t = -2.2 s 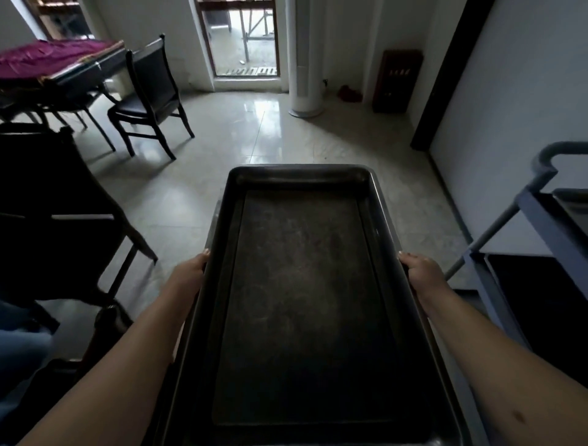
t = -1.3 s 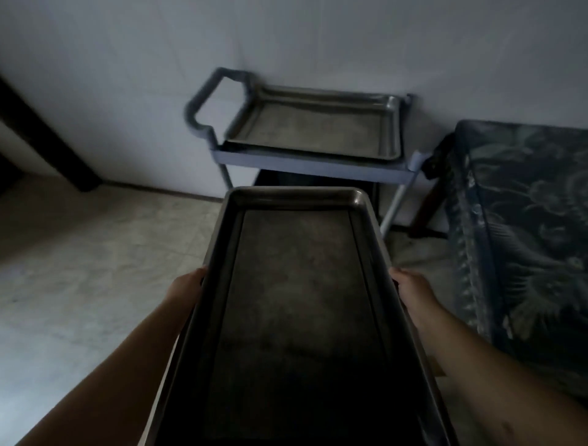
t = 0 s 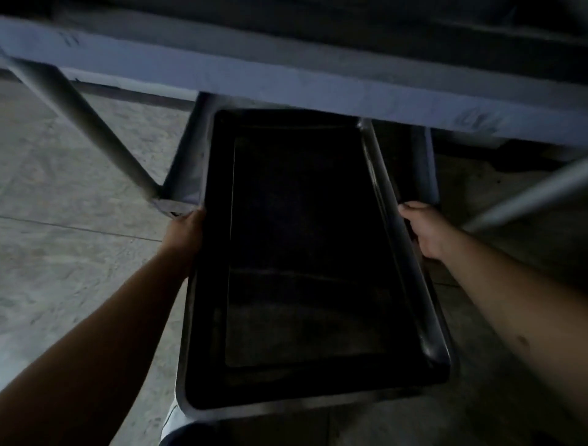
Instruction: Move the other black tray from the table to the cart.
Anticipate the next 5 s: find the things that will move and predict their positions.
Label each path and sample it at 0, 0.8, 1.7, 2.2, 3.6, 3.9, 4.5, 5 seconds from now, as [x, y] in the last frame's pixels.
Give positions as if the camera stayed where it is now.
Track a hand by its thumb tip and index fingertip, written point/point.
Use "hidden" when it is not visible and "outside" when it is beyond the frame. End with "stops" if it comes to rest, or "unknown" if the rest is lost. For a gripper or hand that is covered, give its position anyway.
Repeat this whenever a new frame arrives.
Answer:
deep black metal tray: [303, 253] [300, 221] [300, 214] [302, 189] [307, 145] [329, 165] stops
left hand: [204, 211]/[211, 224] [205, 215]/[218, 230] [233, 245]/[242, 246] [300, 242]/[309, 239] [288, 200]/[281, 197] [321, 247]/[304, 190] unknown
right hand: [397, 208]/[391, 209] [403, 247]/[398, 259] [403, 274]/[402, 277] [405, 259]/[410, 268] [358, 212]/[361, 204] [339, 245]/[363, 198] unknown

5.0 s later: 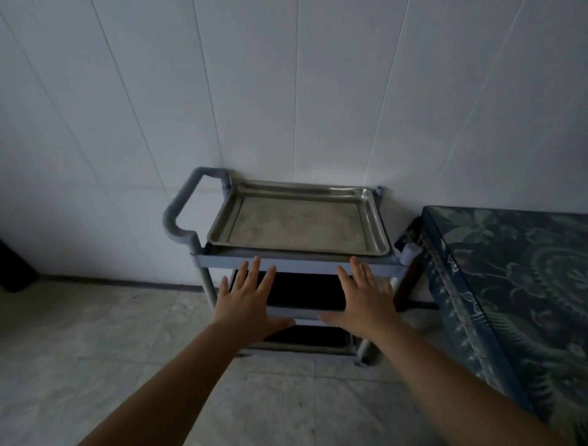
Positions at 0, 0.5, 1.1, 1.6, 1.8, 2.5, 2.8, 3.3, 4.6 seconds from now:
left hand: [294, 320]/[271, 263] [287, 285]/[277, 242] [276, 266]/[282, 248] [261, 280]/[267, 267] [273, 267]/[273, 261] [273, 337]/[264, 299] [280, 345]/[268, 308] [273, 327]/[272, 300] [274, 363]/[273, 337]
right hand: [318, 315]/[339, 264] [312, 283]/[330, 245] [321, 266]/[325, 254] [331, 273]/[329, 266] [326, 269]/[328, 267] [315, 342]/[330, 307] [316, 357]/[326, 321] [311, 330]/[313, 307] [306, 363]/[315, 340]

